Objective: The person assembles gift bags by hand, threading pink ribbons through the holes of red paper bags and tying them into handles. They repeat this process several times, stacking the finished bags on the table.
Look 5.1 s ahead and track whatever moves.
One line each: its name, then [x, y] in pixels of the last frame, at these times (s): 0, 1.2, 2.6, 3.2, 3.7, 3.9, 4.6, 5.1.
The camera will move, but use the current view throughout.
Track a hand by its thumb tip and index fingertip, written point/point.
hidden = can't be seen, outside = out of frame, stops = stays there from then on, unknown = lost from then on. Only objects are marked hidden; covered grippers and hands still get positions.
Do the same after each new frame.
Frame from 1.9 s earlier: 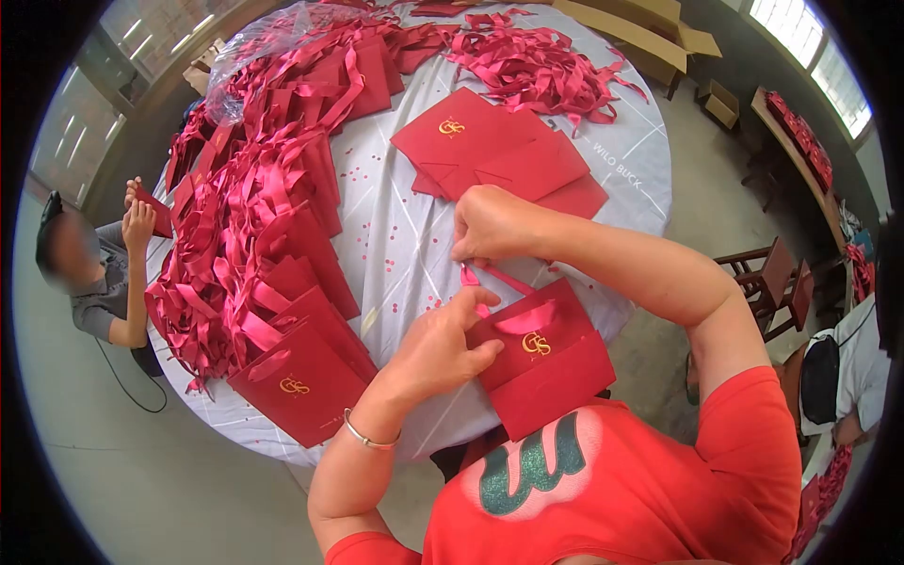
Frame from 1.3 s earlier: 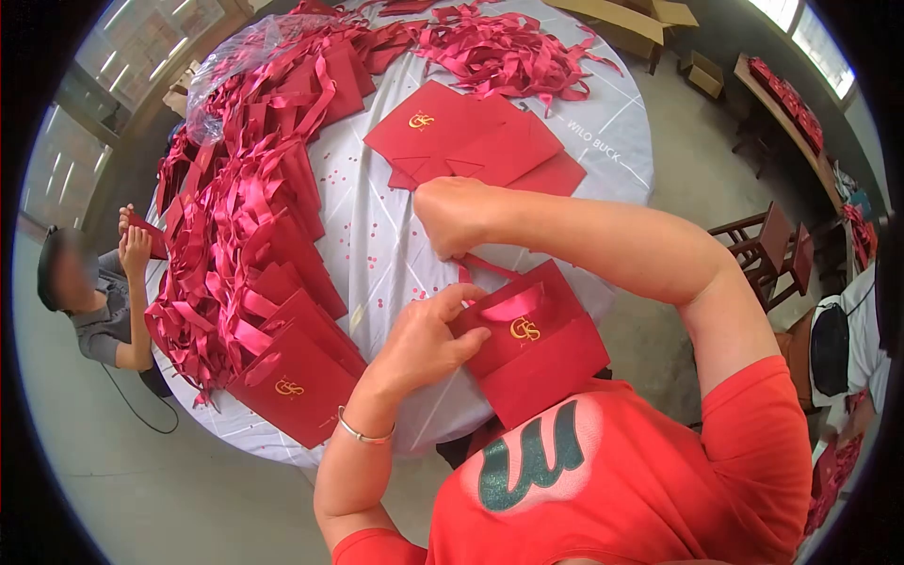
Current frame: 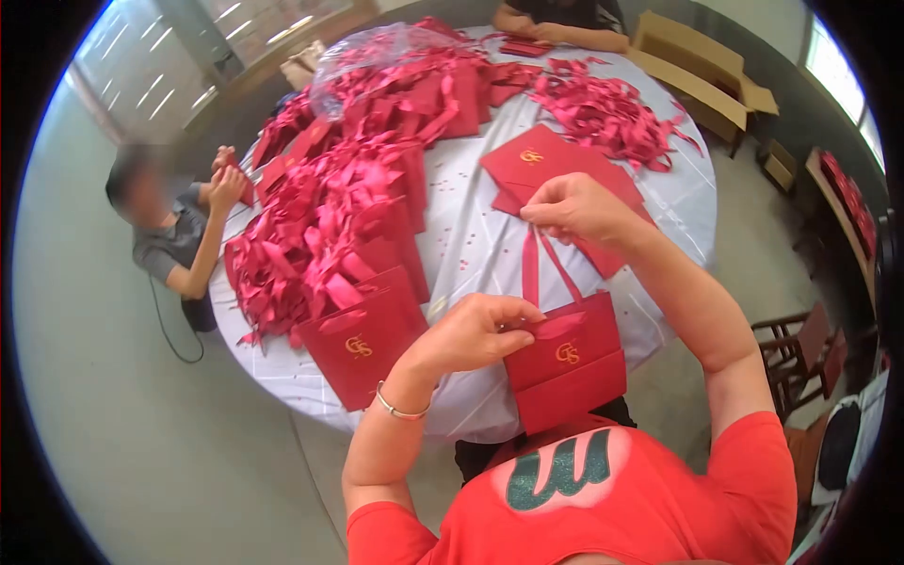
red paper gift bag with gold logo: [565, 363] [547, 310] [545, 336] [544, 345] [542, 344] [542, 344] [542, 347] [540, 361]
pink satin ribbon: [537, 251] [494, 245] [521, 258] [513, 265] stops
left hand: [528, 339]/[534, 320] [474, 276]/[468, 265] [519, 305]/[515, 286] [522, 300]/[529, 297] [528, 303]/[534, 307] stops
right hand: [522, 211]/[530, 219] [566, 339]/[547, 315] [556, 295]/[551, 284] [560, 288]/[554, 285] [563, 301]/[559, 294] [563, 305]/[561, 295] [555, 306]/[555, 297] [543, 312]/[545, 303]

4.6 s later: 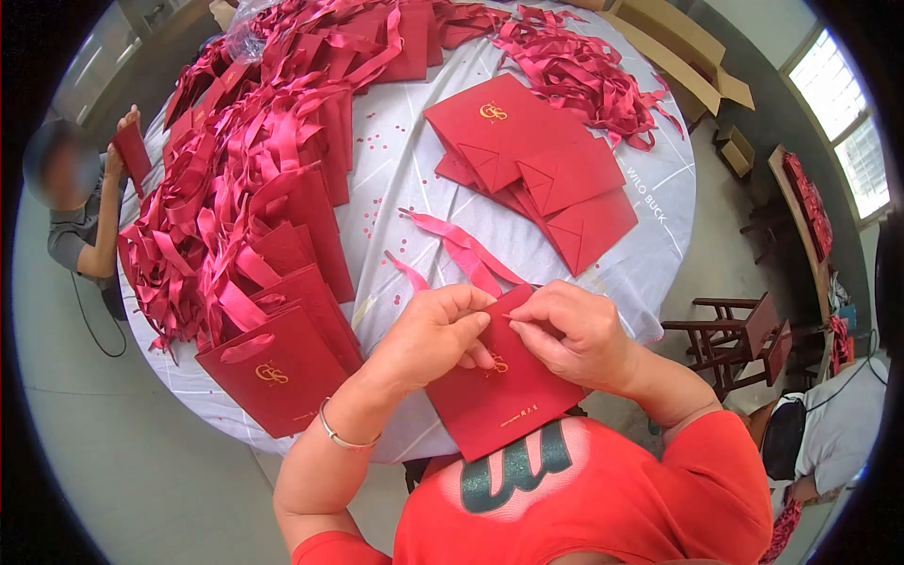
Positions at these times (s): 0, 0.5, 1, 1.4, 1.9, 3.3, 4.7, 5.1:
red paper gift bag with gold logo: [504, 376] [500, 387] [507, 404] [511, 409] stops
pink satin ribbon: [470, 266] [470, 267] [477, 282] [479, 282] [484, 283] [488, 297] [484, 291] [483, 291]
pink satin ribbon: [487, 257] [484, 254] [532, 339] [553, 342] [556, 356] [553, 333] [553, 384] [564, 368]
left hand: [489, 315]/[502, 314] [486, 317]/[498, 317] [503, 340]/[489, 330] [512, 351]/[495, 340] [518, 354]/[502, 347] [518, 358]/[503, 352] [508, 345]/[494, 344] [510, 344]/[497, 343]
right hand: [523, 325]/[525, 317] [505, 327]/[507, 315] [508, 311]/[525, 314] [502, 343]/[539, 328] [502, 337]/[521, 332] [461, 261]/[472, 253] [600, 408]/[582, 397] [625, 366]/[613, 367]

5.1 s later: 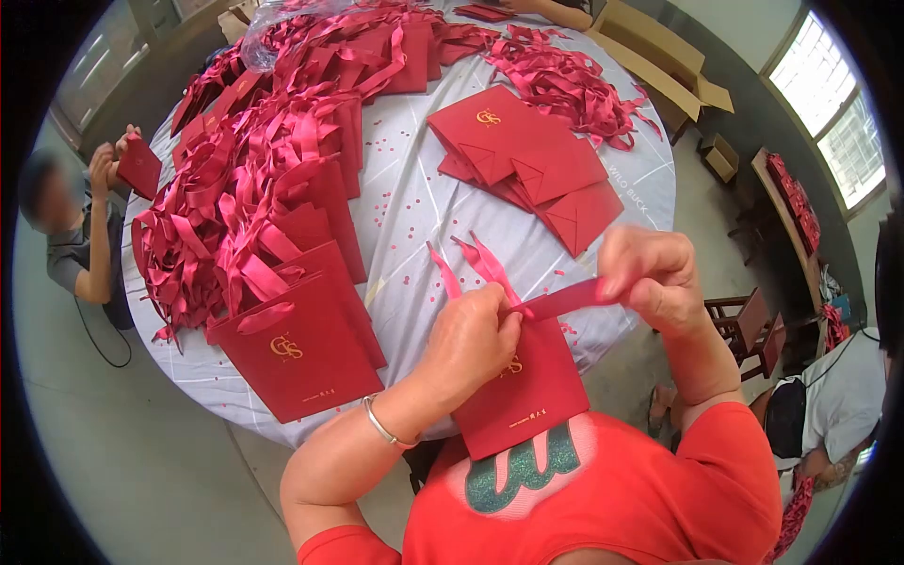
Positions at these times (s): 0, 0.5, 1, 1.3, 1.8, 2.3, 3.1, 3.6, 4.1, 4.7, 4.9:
red paper gift bag with gold logo: [517, 379] [516, 369] [521, 353] [519, 354] [517, 358] [519, 362] [517, 367] [534, 367] stops
pink satin ribbon: [565, 299] [543, 330] [550, 318] [541, 325] hidden hidden hidden [565, 333] hidden hidden hidden
left hand: [513, 311]/[501, 312] [481, 310]/[492, 303] [466, 310]/[480, 312] [464, 310]/[480, 312] [465, 318]/[474, 318] [469, 319]/[476, 321] [474, 318]/[485, 327] [486, 321]/[500, 327] stops
right hand: [617, 293]/[607, 294] [523, 298]/[519, 298] [534, 278]/[527, 274] [523, 297]/[516, 289] [503, 326]/[509, 319] [502, 331]/[506, 324] [506, 318]/[504, 311] [535, 300]/[537, 294] [535, 315]/[534, 304] [525, 323]/[522, 314] [522, 326]/[521, 316]

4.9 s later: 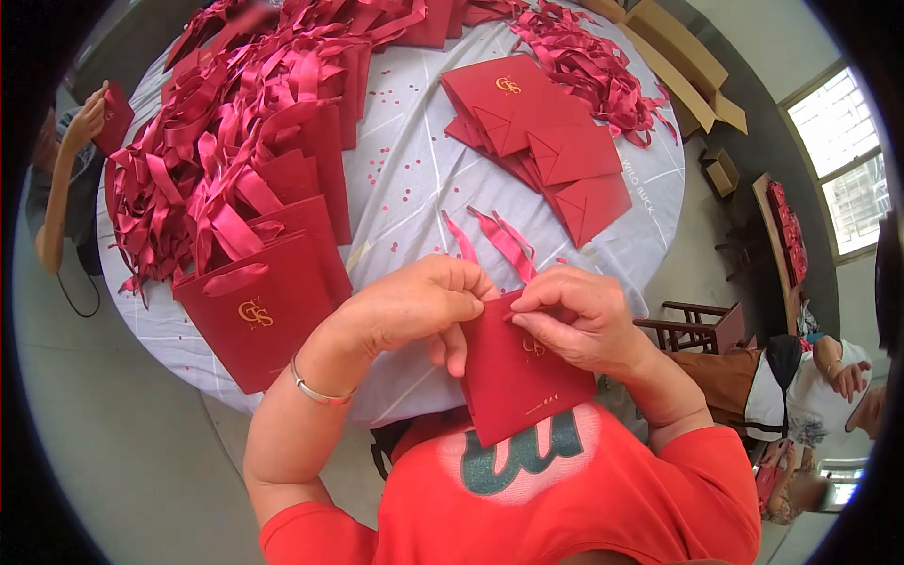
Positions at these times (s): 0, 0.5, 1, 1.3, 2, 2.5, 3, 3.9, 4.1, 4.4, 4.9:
red paper gift bag with gold logo: [527, 367] [525, 372] [531, 366] [540, 361] [549, 363] [542, 364] [542, 365] [545, 368] [548, 364] [545, 356] [526, 353]
pink satin ribbon: [507, 244] [510, 248] [504, 232] hidden hidden hidden hidden hidden [522, 281] [521, 271] [502, 263]
pink satin ribbon: hidden hidden [551, 344] [538, 365] [548, 372] [541, 377] [538, 381] [537, 378] [529, 344] [495, 320] [501, 307]
left hand: [480, 309]/[493, 316] [472, 311]/[487, 315] [473, 314]/[484, 313] [490, 332]/[488, 316] [503, 346]/[510, 341] [488, 350]/[497, 351] [476, 352]/[490, 354] [485, 359]/[494, 358] [481, 356]/[490, 351] [481, 349]/[491, 330] [465, 308]/[457, 296]
right hand: [522, 318]/[524, 308] [507, 330]/[509, 320] [512, 307]/[504, 297] [504, 301]/[484, 298] [500, 322]/[464, 316] [490, 325]/[451, 312] [484, 337]/[445, 321] [487, 318]/[461, 302] [479, 254]/[467, 242] [481, 201]/[471, 190] [511, 225]/[517, 204]

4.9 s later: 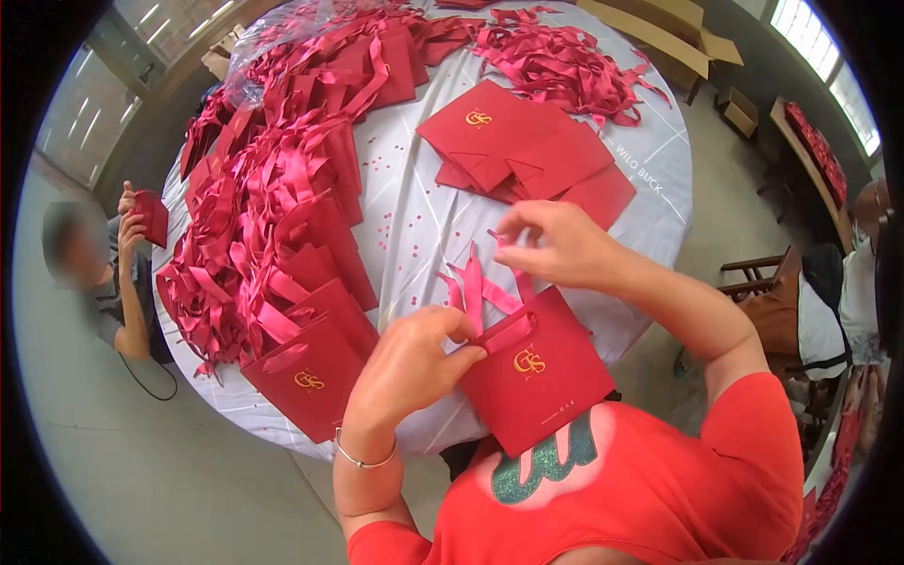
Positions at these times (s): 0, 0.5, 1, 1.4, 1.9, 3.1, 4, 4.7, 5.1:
red paper gift bag with gold logo: [537, 371] [524, 385] [514, 381] [509, 376] [517, 376] [540, 368] [523, 323] [295, 411] [311, 413]
pink satin ribbon: [499, 295] [496, 305] [487, 290] [483, 274] [503, 286] [513, 277] [496, 221] hidden hidden
pink satin ribbon: [506, 335] [494, 353] [495, 340] [486, 332] [506, 338] [527, 328] [489, 281] [275, 395] [276, 387]
left hand: [473, 343]/[464, 334] [478, 312]/[454, 321] [429, 270]/[436, 275] [420, 265]/[434, 275] [455, 280]/[454, 266] [503, 349]/[508, 307] [470, 308]/[442, 269] [518, 336]/[526, 305] [541, 403]/[530, 396]
right hand: [502, 257]/[506, 235] [536, 328]/[537, 301] [544, 324]/[533, 298] [537, 316]/[530, 284] [548, 322]/[538, 295] [540, 289]/[549, 286] [532, 251]/[525, 247] [328, 389]/[329, 332] [339, 377]/[327, 311]

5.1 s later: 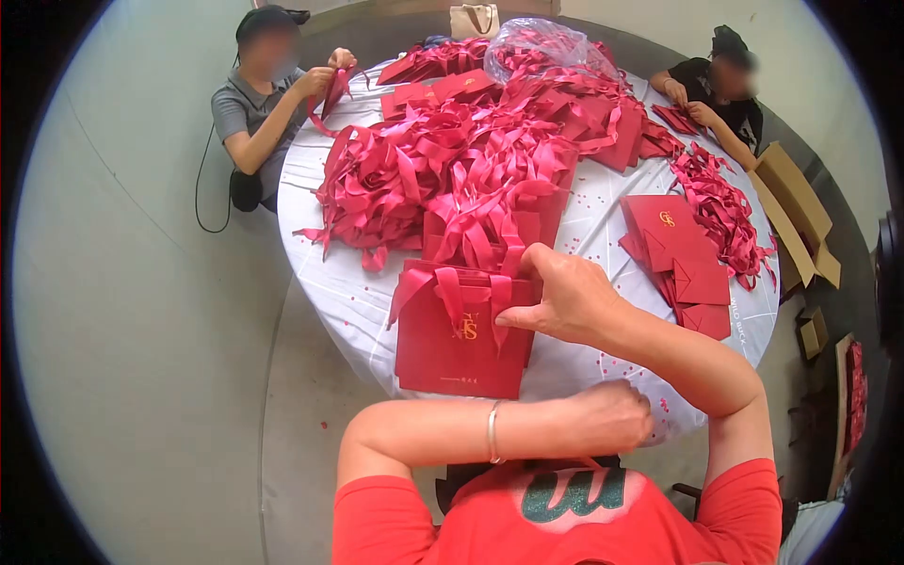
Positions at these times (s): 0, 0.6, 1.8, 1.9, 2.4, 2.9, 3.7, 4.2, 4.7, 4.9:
red paper gift bag with gold logo: [462, 332] [484, 288] [495, 289] stops
pink satin ribbon: [452, 290] [480, 244] [499, 254] stops
red paper gift bag with gold logo: [667, 232] [667, 232] [671, 237] [674, 243] [682, 252] [702, 252] [642, 357] [654, 355] [649, 361] [648, 362]
pink satin ribbon: hidden hidden hidden hidden hidden hidden hidden [718, 232] [764, 239] [780, 239]
left hand: [626, 432]/[623, 422] [447, 276]/[418, 231] [624, 344]/[638, 286] [633, 333]/[637, 282] [663, 230]/[651, 207] [691, 213]/[684, 204] [630, 301]/[630, 295] [650, 332]/[662, 313] [645, 334]/[655, 330] [646, 329]/[658, 323]
right hand: [508, 321]/[532, 268] [521, 273]/[543, 241] [668, 271]/[684, 230] [674, 285]/[690, 241] [683, 298]/[707, 257] [719, 271]/[736, 261] [732, 256]/[730, 251] [716, 233]/[721, 234] [776, 240]/[775, 240] [802, 245]/[801, 244]

